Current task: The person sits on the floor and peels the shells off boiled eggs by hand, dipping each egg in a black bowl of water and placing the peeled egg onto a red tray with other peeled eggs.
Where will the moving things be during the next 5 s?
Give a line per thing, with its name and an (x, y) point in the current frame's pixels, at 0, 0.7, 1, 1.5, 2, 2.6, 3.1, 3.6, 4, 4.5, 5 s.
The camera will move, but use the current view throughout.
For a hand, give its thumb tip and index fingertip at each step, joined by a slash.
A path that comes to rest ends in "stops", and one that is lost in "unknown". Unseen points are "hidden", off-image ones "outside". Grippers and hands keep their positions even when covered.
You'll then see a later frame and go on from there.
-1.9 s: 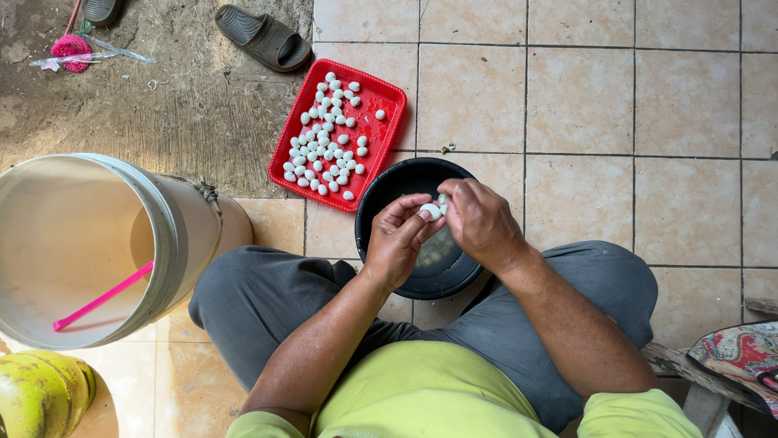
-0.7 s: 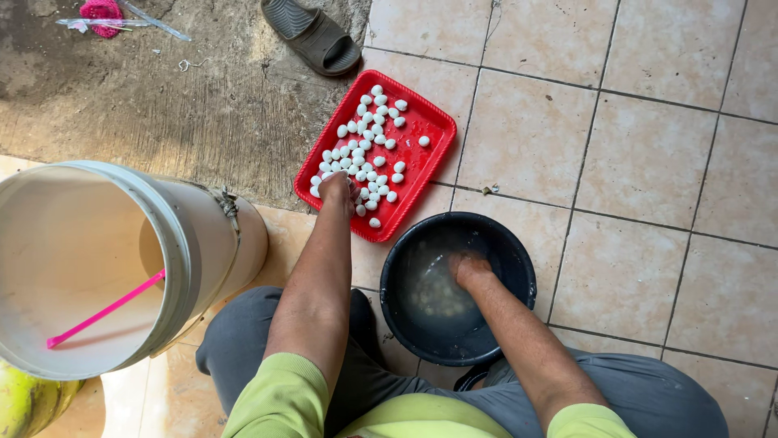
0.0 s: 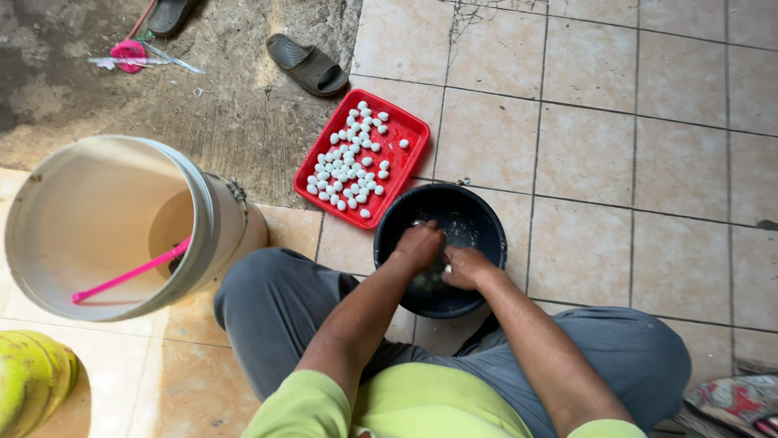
left hand: (441, 242)/(445, 236) (446, 267)/(447, 252) (458, 274)/(457, 261) (468, 274)/(467, 260) (466, 269)/(467, 256) (462, 266)/(462, 254) (438, 225)/(436, 211) (448, 234)/(446, 219) (449, 235)/(448, 223) (446, 235)/(444, 225) (446, 234)/(450, 217)
right hand: (435, 274)/(437, 256) (409, 264)/(404, 252) (394, 267)/(382, 248) (455, 235)/(423, 216) (468, 233)/(456, 216) (396, 251)/(383, 237) (435, 233)/(426, 228) (464, 226)/(460, 221) (465, 225)/(459, 224) (465, 224)/(457, 215) (456, 224)/(445, 229)

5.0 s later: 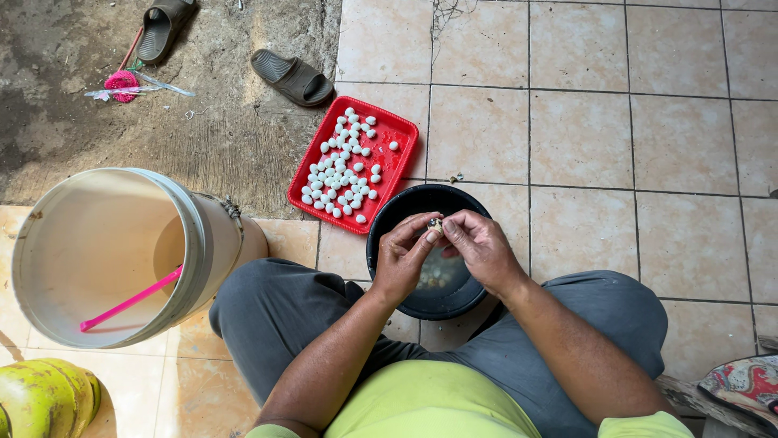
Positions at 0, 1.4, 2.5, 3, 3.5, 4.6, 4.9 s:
right hand: (446, 224)/(436, 229) (461, 232)/(459, 223) (454, 240)/(451, 233) (451, 234)/(449, 223) stops

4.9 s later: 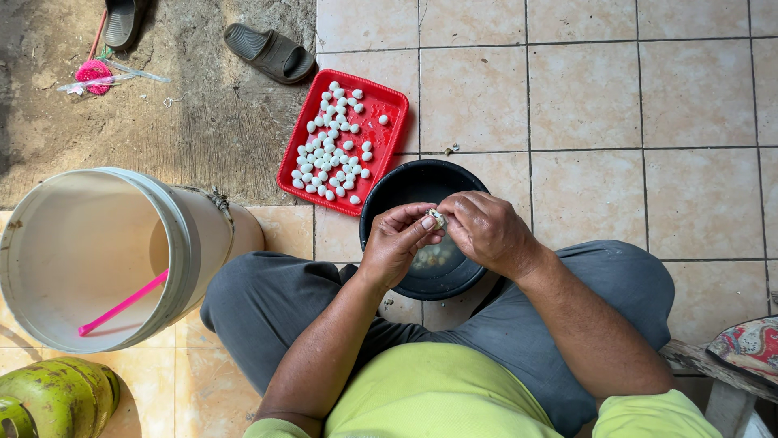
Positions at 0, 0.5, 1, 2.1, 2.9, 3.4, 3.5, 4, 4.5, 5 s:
right hand: (445, 219)/(445, 209) (448, 214)/(447, 205) (470, 199)/(456, 192) (457, 203)/(454, 196) (450, 210)/(449, 200) (460, 201)/(455, 193) (462, 198)/(450, 192) (451, 220)/(439, 209) (451, 205)/(452, 196) (472, 196)/(459, 195)

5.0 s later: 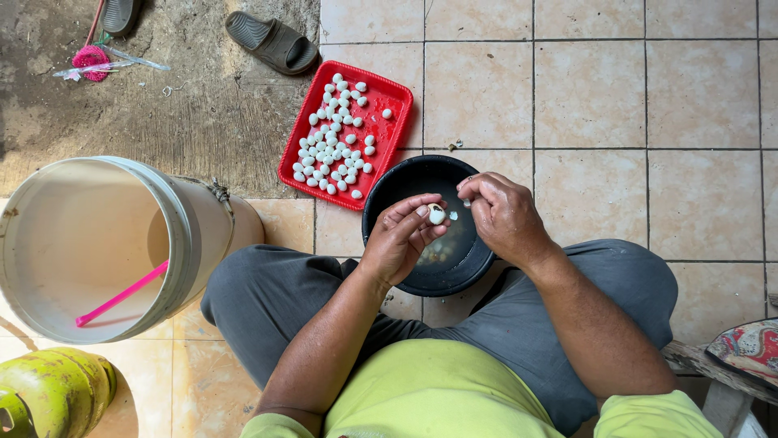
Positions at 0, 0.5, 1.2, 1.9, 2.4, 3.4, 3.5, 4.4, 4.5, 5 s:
left hand: (423, 208)/(436, 199) (441, 226)/(441, 201) (445, 227)/(442, 200) (430, 211)/(440, 194) (436, 220)/(441, 197) (444, 229)/(453, 206) (443, 224)/(449, 201) (430, 210)/(437, 196) (429, 212)/(433, 199) (435, 220)/(429, 207)
right hand: (478, 192)/(464, 192) (453, 212)/(448, 204) (452, 207)/(450, 201) (463, 201)/(461, 198) (450, 213)/(449, 202) (458, 211)/(458, 205) (460, 210)/(460, 203) (441, 217)/(443, 203) (440, 220)/(442, 205) (447, 212)/(444, 204)

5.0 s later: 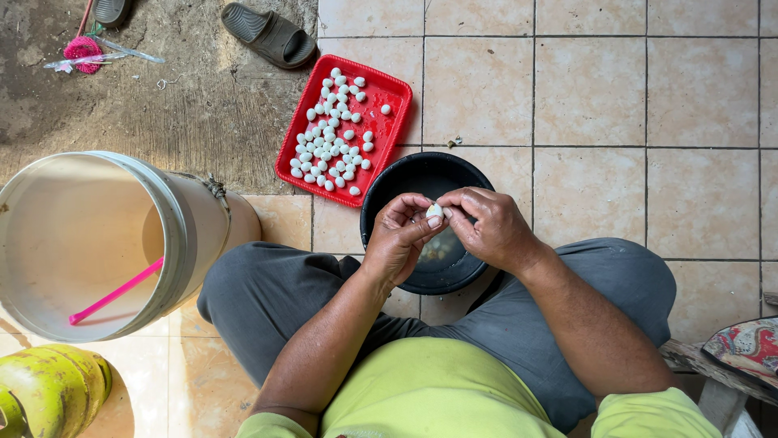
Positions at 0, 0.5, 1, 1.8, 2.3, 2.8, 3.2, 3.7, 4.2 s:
left hand: (434, 218)/(428, 205) (429, 209)/(440, 197) (428, 212)/(423, 199) (434, 211)/(440, 191) (444, 222)/(443, 202) (444, 223)/(443, 202) (444, 225)/(447, 204) (428, 209)/(438, 187) (436, 212)/(449, 199)

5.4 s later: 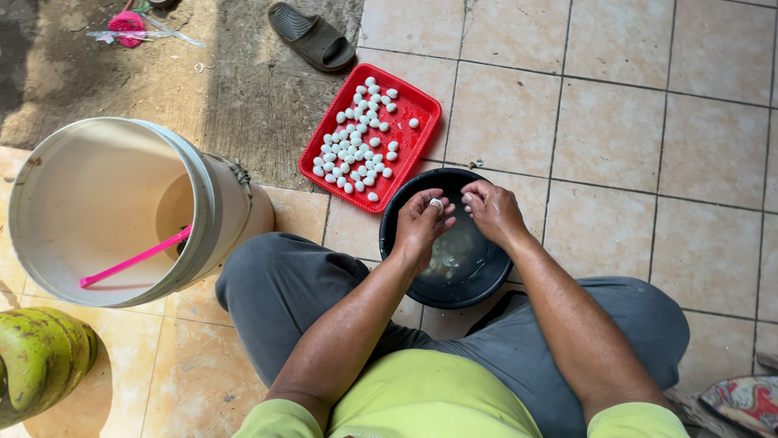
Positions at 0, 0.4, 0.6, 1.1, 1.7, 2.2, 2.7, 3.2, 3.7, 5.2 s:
left hand: (440, 197)/(443, 188) (371, 142)/(377, 143) (356, 125)/(362, 128) (427, 116)/(429, 98) (435, 243)/(436, 239) (459, 260)/(466, 241) (463, 271)/(466, 260) (474, 266)/(470, 255) (470, 263)/(470, 249) (471, 223)/(472, 207)
right hand: (462, 190)/(458, 187) (445, 222)/(437, 207) (446, 214)/(440, 209) (436, 222)/(432, 218) (451, 253)/(443, 250) (406, 267)/(407, 247) (426, 277)/(426, 252) (420, 266)/(415, 230) (405, 256)/(404, 232) (482, 220)/(480, 211)

